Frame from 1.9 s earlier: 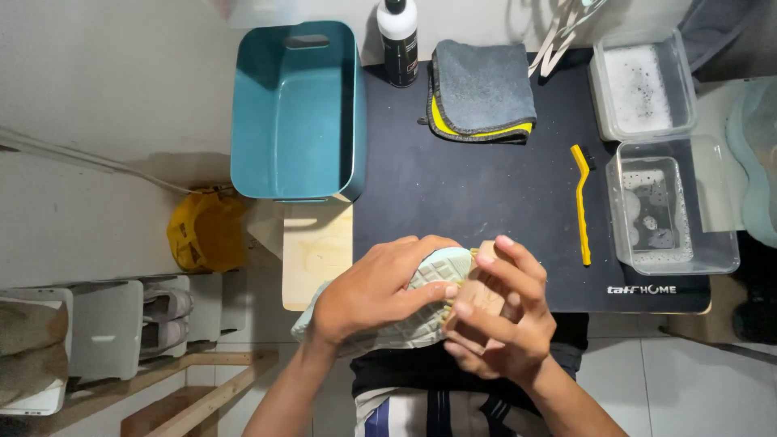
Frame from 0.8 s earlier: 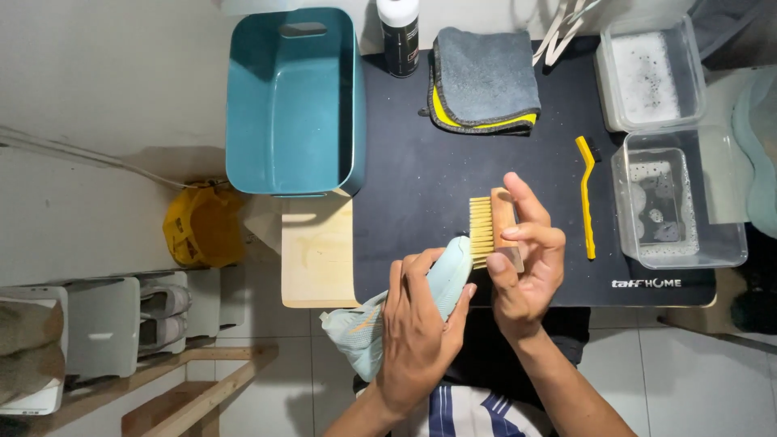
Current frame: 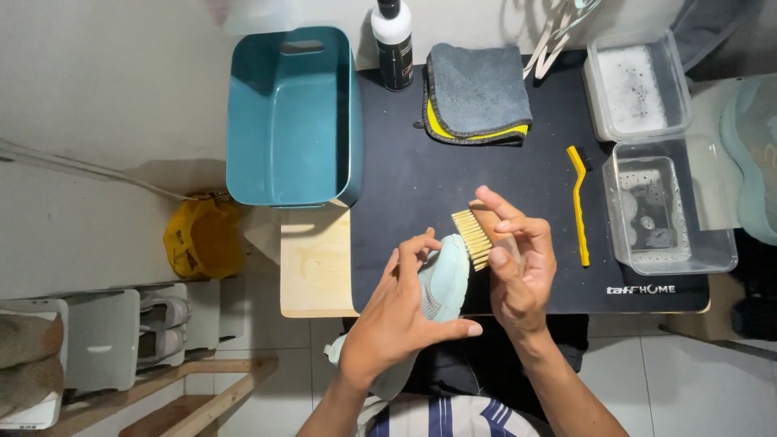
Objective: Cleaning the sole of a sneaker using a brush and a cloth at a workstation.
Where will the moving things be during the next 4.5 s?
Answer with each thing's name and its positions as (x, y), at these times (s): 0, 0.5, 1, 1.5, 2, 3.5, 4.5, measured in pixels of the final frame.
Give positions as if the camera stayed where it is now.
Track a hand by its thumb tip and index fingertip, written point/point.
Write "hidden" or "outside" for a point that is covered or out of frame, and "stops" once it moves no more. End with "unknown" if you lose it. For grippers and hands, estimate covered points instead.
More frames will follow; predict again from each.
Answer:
mint green sneaker: (425, 310) (439, 305) (432, 298) (402, 306) (424, 303) (428, 316) (416, 293)
wooden scrub brush: (486, 234) (492, 244) (477, 283) (477, 226) (446, 270) (478, 235) (540, 208)
left hand: (483, 333)/(436, 250) (461, 330)/(457, 243) (467, 319)/(435, 238) (415, 321)/(429, 231) (454, 325)/(444, 263) (444, 328)/(454, 255) (388, 223)/(440, 186)
right hand: (495, 251)/(500, 234) (496, 276)/(506, 255) (475, 337)/(490, 315) (552, 202)/(477, 198) (461, 301)/(440, 286) (490, 241)/(478, 233) (630, 185)/(553, 185)

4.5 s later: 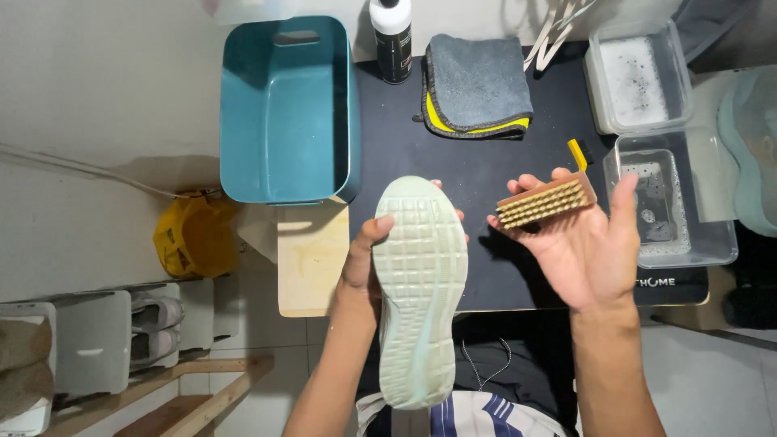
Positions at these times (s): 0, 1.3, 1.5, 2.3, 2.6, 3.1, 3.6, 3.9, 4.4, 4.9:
mint green sneaker: (419, 291) (428, 274) (427, 274) (436, 262) (438, 221) (442, 242) (442, 250) (447, 238) (436, 225) (431, 216)
wooden scrub brush: (545, 202) (537, 107) stops
grey and yellow microfiber cloth: (477, 86) (477, 86) (477, 86) (496, 135) (517, 105) (454, 132) (464, 151) (454, 136) (442, 125) (447, 208)
left hand: (390, 221)/(441, 181) (385, 176)/(440, 173) (381, 173)/(440, 172) (419, 141)/(463, 146) (437, 91)/(480, 122) (417, 115)/(461, 145) (415, 119)/(454, 137) (433, 132)/(431, 152) (446, 104)/(426, 126) (414, 123)/(416, 98)
right hand: (635, 177)/(556, 178) (518, 105)/(539, 86) (500, 96)/(526, 81) (493, 129)/(496, 111) (523, 96)/(533, 88) (453, 170)/(433, 130) (476, 203)/(450, 151) (466, 171)/(452, 130) (448, 148)/(437, 123) (476, 271)/(437, 229)

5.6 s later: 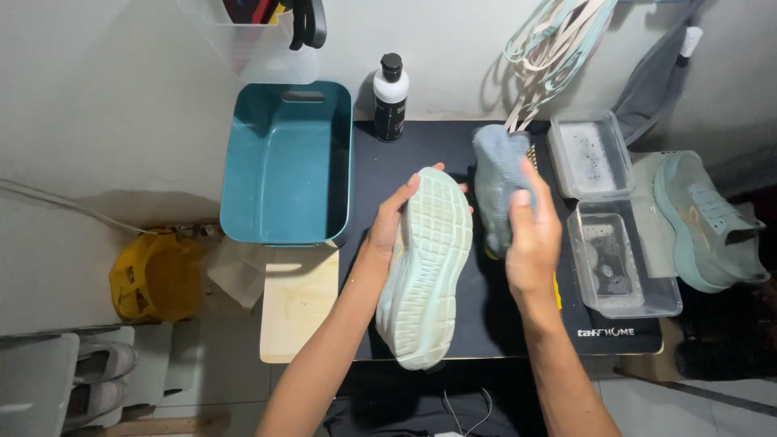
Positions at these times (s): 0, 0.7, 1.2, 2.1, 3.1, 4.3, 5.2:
mint green sneaker: (427, 267) (416, 287) (420, 261) (416, 266) (419, 288) (420, 290) (424, 276)
grey and yellow microfiber cloth: (501, 185) (429, 237) (425, 335) (432, 262) (436, 216) (434, 226) (521, 243)
left hand: (415, 173)/(440, 161) (408, 178)/(403, 157) (407, 180)/(404, 157) (409, 177)/(442, 179) (439, 187)/(464, 200) (432, 186)/(439, 190) (429, 170)/(462, 190)
right hand: (519, 191)/(524, 162) (435, 290)/(414, 264) (456, 394)/(427, 380) (447, 317)/(421, 287) (449, 251)/(424, 234) (459, 264)/(417, 251) (548, 260)/(545, 229)

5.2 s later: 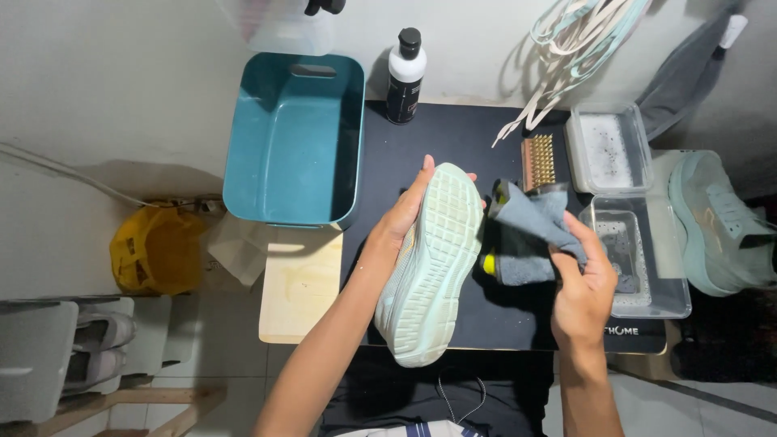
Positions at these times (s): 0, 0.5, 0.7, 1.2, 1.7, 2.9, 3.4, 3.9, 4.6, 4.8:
mint green sneaker: (431, 263) (430, 273) (429, 274) (428, 264) (421, 278) (425, 281) (441, 271) (430, 278) (429, 267) (419, 274)
grey and yellow microfiber cloth: (532, 234) (445, 192) (452, 196) (507, 232) (442, 223) (449, 241) (536, 213) (483, 193) (462, 192) (447, 238)
left hand: (444, 154)/(475, 176) (448, 144)/(480, 179) (444, 143)/(475, 182) (402, 148)/(473, 167) (448, 166)/(468, 172) (444, 170)/(475, 175) (436, 174)/(495, 176) (461, 183)/(456, 187) (441, 167)/(452, 178) (445, 154)/(472, 159)
right hand: (559, 253)/(558, 221) (467, 221)/(435, 202) (480, 228)/(450, 210) (532, 236)/(519, 209) (452, 256)/(428, 238) (447, 273)/(435, 257) (550, 210)/(552, 196) (493, 214)/(486, 200) (468, 227)/(461, 217) (453, 289)/(442, 282)

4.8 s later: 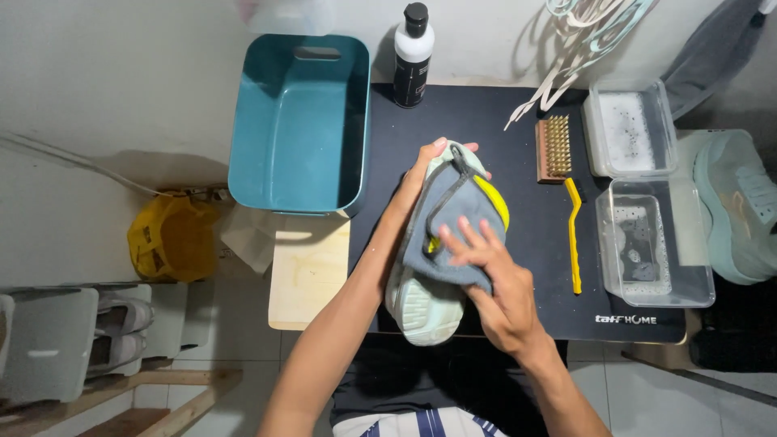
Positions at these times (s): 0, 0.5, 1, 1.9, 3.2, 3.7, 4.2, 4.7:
mint green sneaker: (427, 261) (441, 239) (443, 243) (439, 247) (439, 238) (438, 234) (423, 248) (428, 215)
grey and yellow microfiber cloth: (455, 225) (430, 346) (567, 195) (501, 268) (464, 278) (546, 276) (448, 197) (430, 289)
left hand: (453, 136)/(482, 141) (435, 140)/(470, 149) (447, 136)/(482, 152) (446, 151)/(471, 138) (440, 145)/(448, 146) (435, 137)/(442, 134) (427, 132)/(440, 150) (427, 133)/(449, 162)
right hand: (461, 276)/(450, 270) (459, 379)/(441, 374) (595, 207)/(598, 178) (520, 269)/(500, 253) (498, 329)/(472, 301) (613, 278)/(595, 244) (472, 261)/(442, 233) (464, 368)/(431, 344)

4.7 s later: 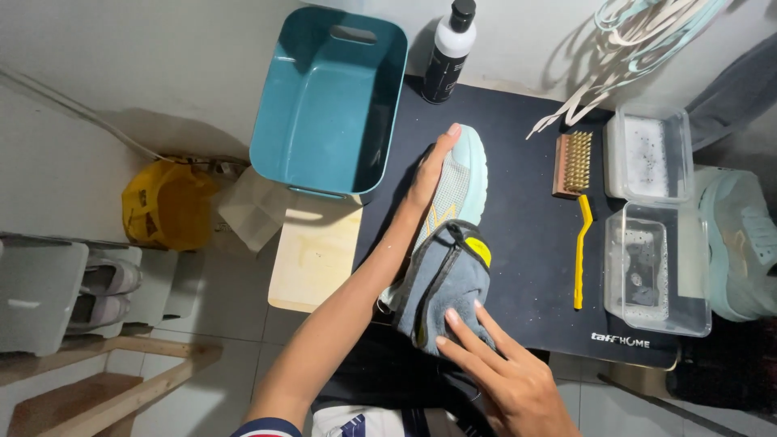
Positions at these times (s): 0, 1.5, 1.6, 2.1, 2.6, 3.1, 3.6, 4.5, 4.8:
mint green sneaker: (447, 212) (439, 242) (437, 244) (446, 213) (449, 237) (448, 237) (441, 247) (444, 228) (443, 234)
grey and yellow microfiber cloth: (443, 285) (467, 177) (465, 197) (441, 288) (595, 241) (476, 132) (475, 187) (493, 344) (601, 282)
left hand: (458, 130)/(475, 162) (450, 138)/(464, 143) (461, 130)/(468, 145) (456, 131)/(466, 146) (464, 135)/(474, 153) (488, 137)/(491, 155) (462, 125)/(472, 134) (456, 128)/(470, 157) (451, 127)/(476, 155)
right hand: (470, 368)/(438, 340) (496, 233)/(473, 201) (494, 256)/(466, 226) (478, 357)/(447, 332) (636, 266)/(640, 227) (500, 155)/(485, 137) (500, 252)/(479, 223) (554, 357)/(533, 342) (645, 314)/(651, 268)

